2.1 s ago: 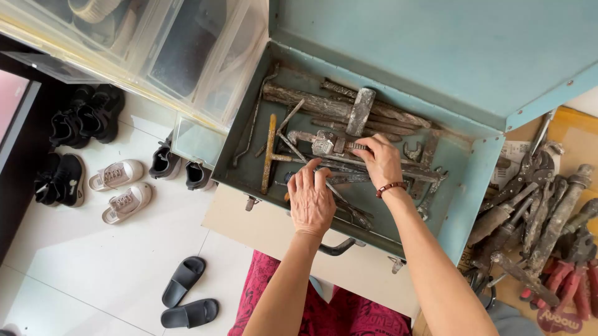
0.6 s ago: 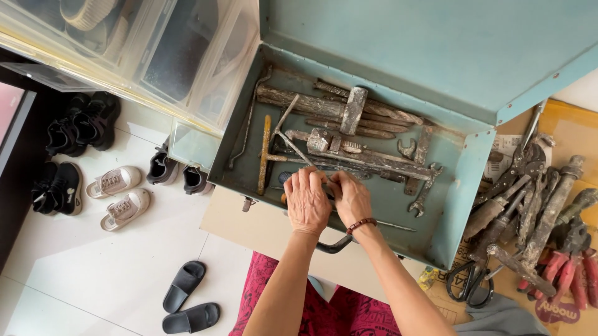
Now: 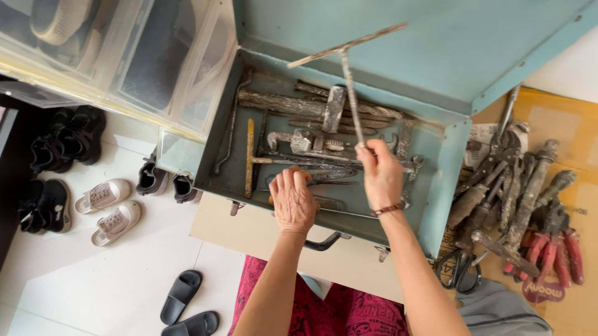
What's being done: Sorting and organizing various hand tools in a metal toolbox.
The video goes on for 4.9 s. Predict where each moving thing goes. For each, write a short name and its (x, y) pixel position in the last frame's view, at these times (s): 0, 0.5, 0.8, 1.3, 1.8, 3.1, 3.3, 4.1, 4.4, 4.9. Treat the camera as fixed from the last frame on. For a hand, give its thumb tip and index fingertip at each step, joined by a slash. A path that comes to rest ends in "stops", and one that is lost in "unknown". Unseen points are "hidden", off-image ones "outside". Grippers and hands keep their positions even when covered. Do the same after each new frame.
silver T-handle socket wrench: (353, 103) (495, 167) (515, 164) (522, 164) (520, 181) stops
orange and black screwdriver: (320, 208) (320, 208) (320, 208) (320, 208) (320, 208) (369, 206) (400, 205) (533, 224) (558, 224) (586, 248)
left hand: (305, 190)/(307, 176) (310, 185)/(312, 176) (308, 187)/(310, 177) (306, 185)/(309, 175) (305, 187)/(308, 177) (306, 184)/(314, 163) (313, 181)/(320, 162) (471, 252)/(456, 227) (432, 233)/(432, 197) (354, 213)/(354, 190)
right hand: (360, 148)/(362, 149) (475, 216)/(479, 215) (502, 193)/(505, 195) (517, 197)/(521, 189) (352, 206)/(359, 199) (385, 210)/(391, 207) (416, 210)/(423, 206) (475, 231)/(467, 226) (521, 236)/(515, 236) (553, 269)/(563, 274)

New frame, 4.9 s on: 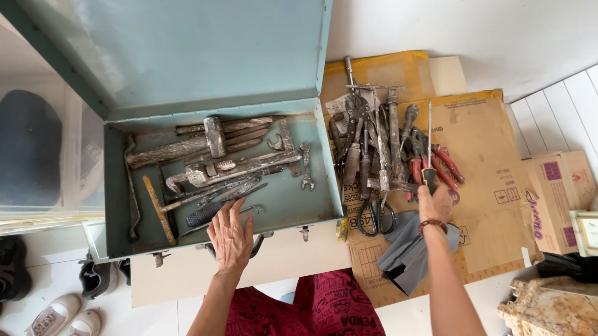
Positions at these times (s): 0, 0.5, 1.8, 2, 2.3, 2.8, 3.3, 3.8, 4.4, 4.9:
orange and black screwdriver: (429, 162) (422, 163) (394, 158) stops
blue-handled screwdriver: (209, 214) (209, 214) (209, 214) (209, 214) (209, 214) (201, 213) (217, 191) (397, 166) (378, 157) (373, 158)
left hand: (249, 218)/(240, 200) (255, 222)/(243, 199) (191, 215)/(186, 202) (183, 220)/(177, 205) (178, 220)/(171, 206) (178, 217)/(172, 207) (176, 217)/(170, 207) (203, 210)/(194, 197) (220, 206)/(215, 192) (208, 210)/(202, 193)
right hand: (423, 188)/(433, 188) (420, 189)/(432, 180) (329, 205)/(337, 189) (268, 205)/(269, 196) (235, 207)/(234, 198) (203, 218)/(192, 206) (221, 198)/(215, 184) (410, 178)/(416, 173) (373, 172)/(387, 168) (348, 178)/(356, 166)

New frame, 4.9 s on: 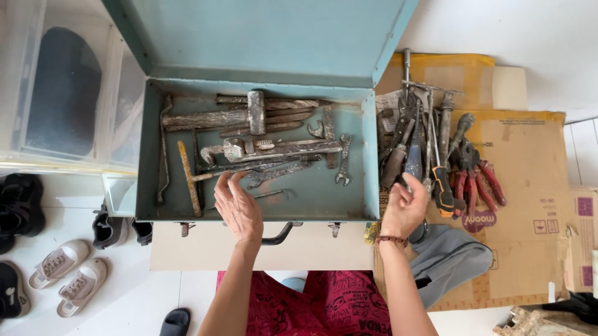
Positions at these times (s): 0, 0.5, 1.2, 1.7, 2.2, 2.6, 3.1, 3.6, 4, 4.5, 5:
thin flat metal tool: (264, 195) (264, 195) (247, 204) (360, 188) (413, 237) (389, 236) (382, 240) (382, 240) hidden hidden hidden
left hand: (242, 192)/(240, 173) (186, 202)/(175, 179) (189, 201)/(180, 179) (187, 202)/(183, 181) (277, 192)/(274, 177) (296, 192)/(287, 177) (251, 194)/(241, 178) (245, 195)/(242, 189) (242, 196)/(239, 190) stops
right hand: (394, 187)/(407, 176) (265, 196)/(267, 187) (270, 193)/(267, 191) (363, 218)/(371, 214) (411, 254)/(417, 253) (391, 247)/(397, 248) (394, 229)/(398, 225) (294, 177)/(299, 168) (299, 173)/(299, 162) (288, 183)/(285, 168) (273, 181)/(275, 176)

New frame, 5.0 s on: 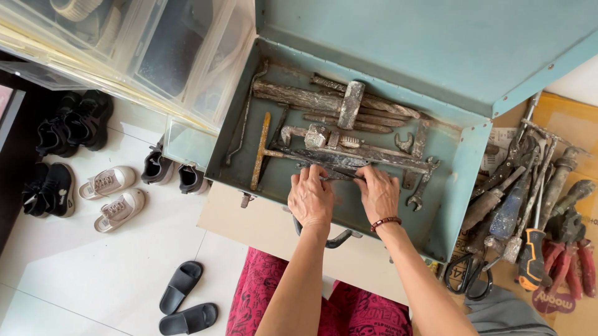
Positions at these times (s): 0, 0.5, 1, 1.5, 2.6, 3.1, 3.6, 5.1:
yellow T-handle socket wrench: (301, 160) (301, 160) (301, 160) (311, 153) (299, 177) (299, 177) (299, 177) (301, 157)
left hand: (322, 182)/(322, 177) (321, 177)/(321, 172) (319, 173)/(313, 155) (309, 150)/(297, 149) (331, 211)/(314, 183) (332, 219)/(314, 190) (332, 221)/(313, 191) (286, 159)/(290, 152)
right hand: (356, 180)/(361, 175) (353, 179)/(359, 175) (352, 175)/(357, 179) (356, 168)/(354, 173) (353, 165)/(349, 167) (348, 161)/(345, 163) (327, 161)/(328, 163) (347, 161)/(348, 155)

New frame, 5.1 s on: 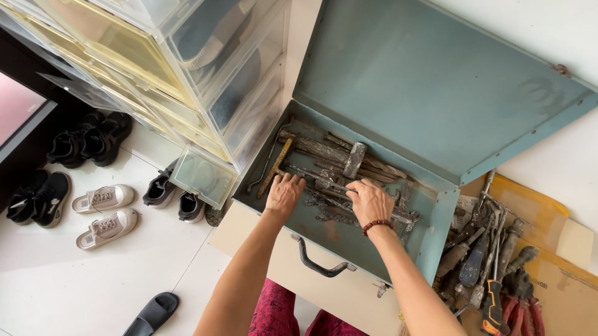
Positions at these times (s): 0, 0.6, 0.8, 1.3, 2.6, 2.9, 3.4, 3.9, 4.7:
yellow T-handle socket wrench: (310, 186) (314, 200) (320, 203) (341, 214) (497, 249) (494, 251) (491, 260) stops
long open-end wrench: (335, 216) (335, 216) (335, 216) (335, 216) (335, 216) (335, 216) (335, 216) (335, 216) (337, 236)
left hand: (294, 189)/(298, 184) (295, 198)/(300, 193) (306, 200)/(311, 197) (330, 213)/(336, 209) (366, 246)/(379, 236) (335, 240)/(342, 224) (326, 255)/(320, 222) stops
right hand: (348, 192)/(349, 188) (349, 189)/(352, 186) (352, 190)/(354, 188) (376, 213)/(376, 211) (488, 272)/(494, 275) (484, 278)/(492, 276) (384, 227)/(389, 222) (344, 239)/(347, 226) (341, 239)/(347, 232)

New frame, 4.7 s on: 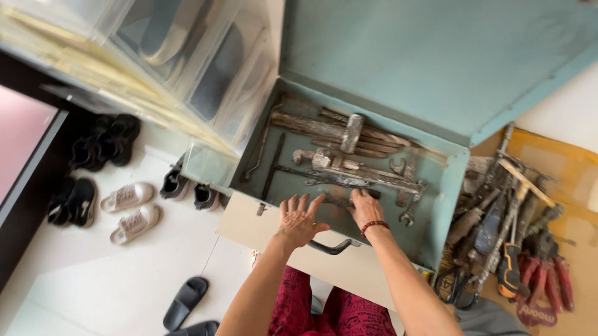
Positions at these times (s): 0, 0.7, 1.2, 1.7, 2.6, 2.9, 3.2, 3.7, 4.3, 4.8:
long open-end wrench: (348, 203) (463, 215) (440, 221) hidden hidden hidden hidden hidden hidden hidden
small double open-end wrench: (413, 205) (413, 205) (413, 205) (413, 205) (420, 196) (438, 208) (476, 249) (463, 237) hidden hidden
left hand: (328, 227)/(321, 194) (408, 234)/(405, 227) (403, 234)/(412, 221) (369, 210)/(373, 193) (375, 208)/(375, 188) (376, 209)/(375, 189) (377, 211)/(374, 189) (376, 210)/(368, 191) (363, 199)/(353, 184) (358, 197)/(351, 182)
right hand: (349, 208)/(354, 200) (472, 226)/(483, 223) (456, 229)/(463, 226) (455, 209)/(459, 209) (413, 200)/(422, 201) (432, 213)/(436, 213) (469, 254)/(477, 255) (461, 235)/(473, 235) (394, 181)/(403, 175) (359, 178)/(367, 159)

